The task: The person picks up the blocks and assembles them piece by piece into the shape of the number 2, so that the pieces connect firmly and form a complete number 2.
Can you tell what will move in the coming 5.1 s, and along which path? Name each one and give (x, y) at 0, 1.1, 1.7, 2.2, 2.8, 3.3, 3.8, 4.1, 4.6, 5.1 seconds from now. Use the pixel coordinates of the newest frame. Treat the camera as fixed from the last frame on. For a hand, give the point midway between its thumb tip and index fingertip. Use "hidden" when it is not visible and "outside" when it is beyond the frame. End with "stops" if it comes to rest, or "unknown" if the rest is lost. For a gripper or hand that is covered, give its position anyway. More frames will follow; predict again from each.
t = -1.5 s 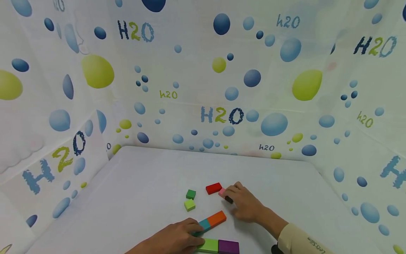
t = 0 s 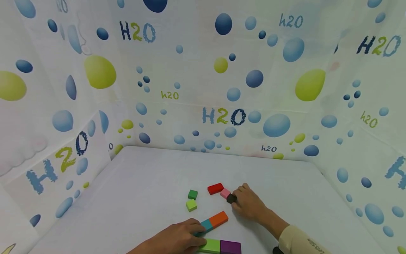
small dark brown block: (232, 198) (229, 207) (229, 210) (229, 211) (229, 210) (229, 210) (229, 210) (226, 214) stops
right hand: (228, 199) (225, 208) (225, 211) (224, 212) (224, 212) (224, 212) (225, 212) (226, 206) (223, 197) (221, 193)

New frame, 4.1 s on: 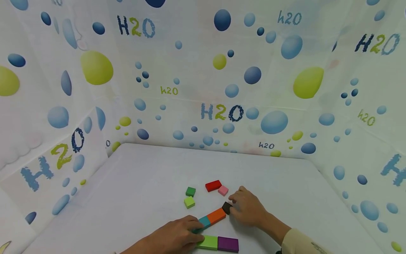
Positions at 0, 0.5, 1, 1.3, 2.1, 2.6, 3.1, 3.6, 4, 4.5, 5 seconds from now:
small pink block: (223, 190) (223, 190) (222, 190) (223, 190) (222, 194) (224, 200) (225, 203) stops
left hand: (197, 243) (197, 243) (197, 244) (197, 244) (192, 247) (187, 252) (187, 251) unknown
right hand: (225, 204) (221, 195) (219, 191) (221, 191) (220, 195) (221, 201) (222, 203) stops

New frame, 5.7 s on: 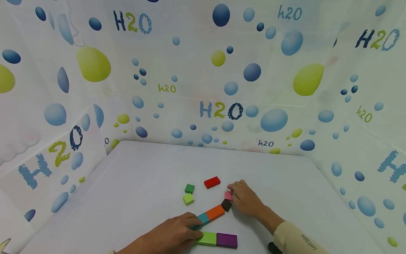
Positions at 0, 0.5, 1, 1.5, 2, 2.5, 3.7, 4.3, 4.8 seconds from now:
small lime green block: (189, 199) (189, 199) (189, 199) (189, 199) (188, 200) (196, 199) (221, 185) stops
right hand: (226, 191) (216, 188) (204, 192) (191, 196) (187, 200) (195, 199) (218, 186) stops

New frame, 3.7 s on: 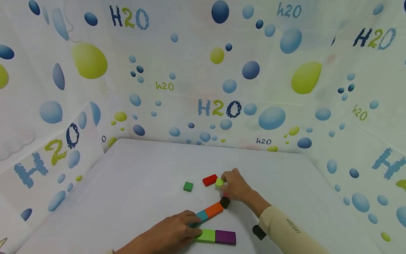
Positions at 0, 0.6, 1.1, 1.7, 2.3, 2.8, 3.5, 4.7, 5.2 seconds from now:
left hand: (195, 237) (195, 237) (195, 237) (195, 238) (194, 238) (194, 238) (195, 238) (196, 234) (192, 205)
right hand: (216, 184) (219, 184) (219, 185) (218, 184) (211, 180) (207, 181) (207, 185) (213, 183) (215, 189)

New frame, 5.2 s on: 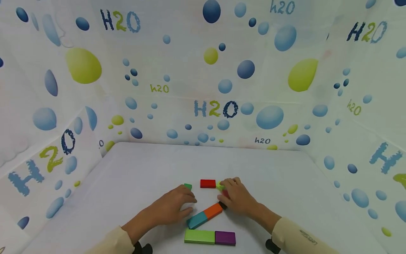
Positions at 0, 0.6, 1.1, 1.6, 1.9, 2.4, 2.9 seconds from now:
left hand: (190, 206) (181, 188) (182, 188) (186, 186) (188, 185) stops
right hand: (214, 190) (209, 215) (209, 227) stops

